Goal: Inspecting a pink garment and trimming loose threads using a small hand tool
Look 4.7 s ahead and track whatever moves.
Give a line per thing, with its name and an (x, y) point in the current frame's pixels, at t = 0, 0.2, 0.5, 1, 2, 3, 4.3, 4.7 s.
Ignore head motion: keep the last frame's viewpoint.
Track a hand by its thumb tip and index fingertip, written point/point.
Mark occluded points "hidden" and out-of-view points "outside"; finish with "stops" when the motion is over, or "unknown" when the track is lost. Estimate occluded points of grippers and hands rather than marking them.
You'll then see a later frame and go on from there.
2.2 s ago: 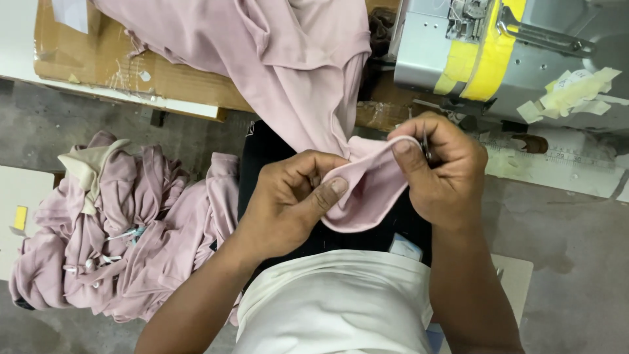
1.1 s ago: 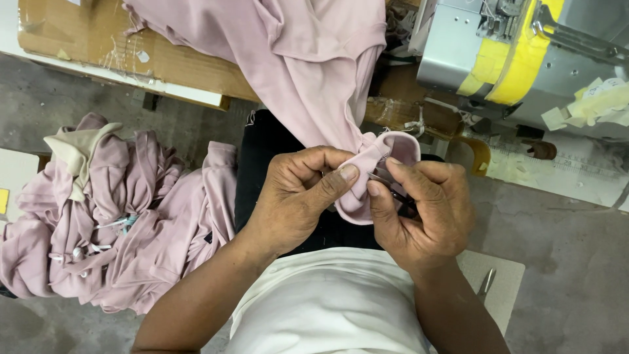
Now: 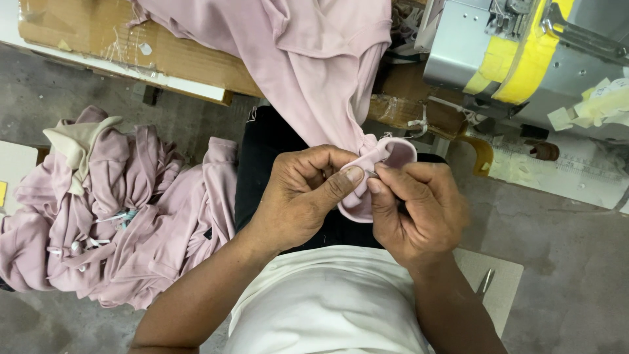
small metal thread snips: (398, 199) (395, 195) (395, 193) (391, 192) (392, 192) (387, 199) (425, 217) (404, 221)
left hand: (360, 174)/(370, 171) (358, 174)/(367, 173) (361, 173)/(368, 176) (353, 164)/(360, 177) (355, 164)/(364, 176) (360, 163)/(361, 176) (359, 162)/(351, 180) (364, 167)/(353, 186)
right hand: (374, 180)/(384, 167) (374, 182)/(387, 167) (374, 183)/(391, 166) (371, 183)/(391, 166) (369, 181)/(387, 165) (365, 174)/(374, 159) (384, 194)/(402, 182) (379, 186)/(384, 178)

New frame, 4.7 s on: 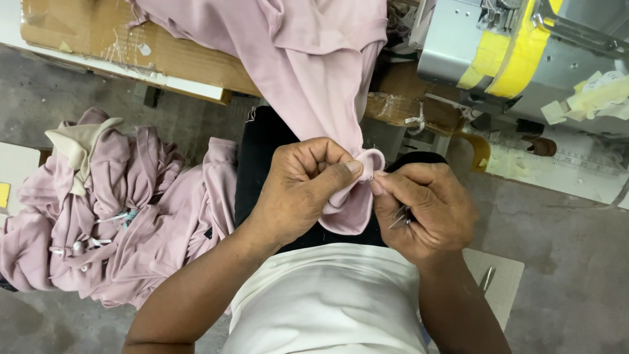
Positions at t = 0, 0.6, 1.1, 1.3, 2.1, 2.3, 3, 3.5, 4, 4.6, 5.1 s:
small metal thread snips: (401, 216) (423, 201) (415, 210) (402, 222) (407, 213) (400, 227) (418, 196) (494, 207) (385, 240) (430, 218) (469, 200)
left hand: (361, 164)/(351, 183) (340, 158)/(336, 172) (348, 153)/(344, 179) (351, 156)/(347, 180) (350, 166)/(326, 190) (350, 170)/(317, 195) (343, 172)/(309, 191) (355, 175)/(325, 195) (365, 188)/(338, 209) (375, 203)/(344, 218) (336, 180)/(313, 201)
right hand: (376, 182)/(381, 174) (412, 165)/(409, 179) (360, 198)/(380, 166) (363, 185)/(370, 175) (383, 190)/(388, 196) (380, 200)/(395, 204) (406, 171)/(409, 178) (441, 203)/(441, 200) (360, 201)/(392, 218) (378, 205)/(407, 225) (409, 179)/(429, 187)

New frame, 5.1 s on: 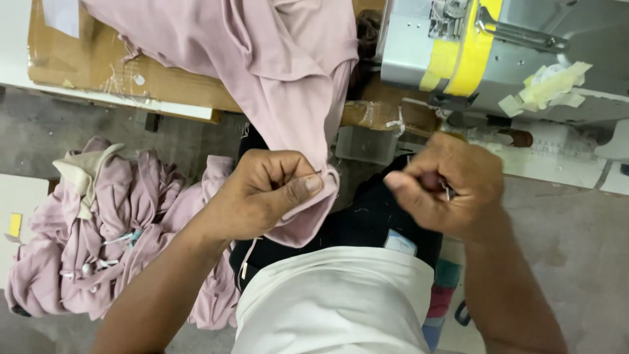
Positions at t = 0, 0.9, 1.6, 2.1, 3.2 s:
pink garment: (280, 84) (280, 88) (284, 91) (295, 85) (292, 79)
small metal thread snips: (445, 190) (364, 234) (390, 197) (388, 275) (388, 267)
left hand: (319, 181)/(300, 202) (311, 241)/(308, 248) (313, 229)/(313, 237) (331, 222)/(319, 228) (293, 217)/(299, 212)
right hand: (388, 176)/(409, 181) (323, 230)/(323, 216) (356, 202)/(364, 180) (366, 234)/(374, 236) (374, 211)/(374, 212)

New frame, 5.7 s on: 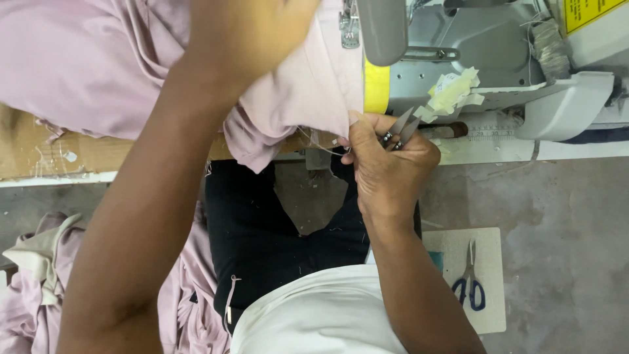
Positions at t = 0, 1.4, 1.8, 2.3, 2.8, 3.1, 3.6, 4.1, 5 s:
pink garment: (147, 69) (193, 67) (262, 48) (269, 64) (195, 64) (193, 66) (188, 74) (174, 70) (202, 53)
small metal thread snips: (399, 132) (405, 180) (426, 94) (393, 139) (361, 182) (387, 194) (387, 185) (409, 165) (386, 149)
right hand: (355, 117)/(353, 120) (364, 139)/(371, 126) (393, 54)/(400, 70) (336, 55)/(341, 36) (345, 137)/(340, 123) (359, 140)/(360, 137) (366, 136)/(367, 126) (375, 123)/(376, 106) (372, 111)/(362, 99)

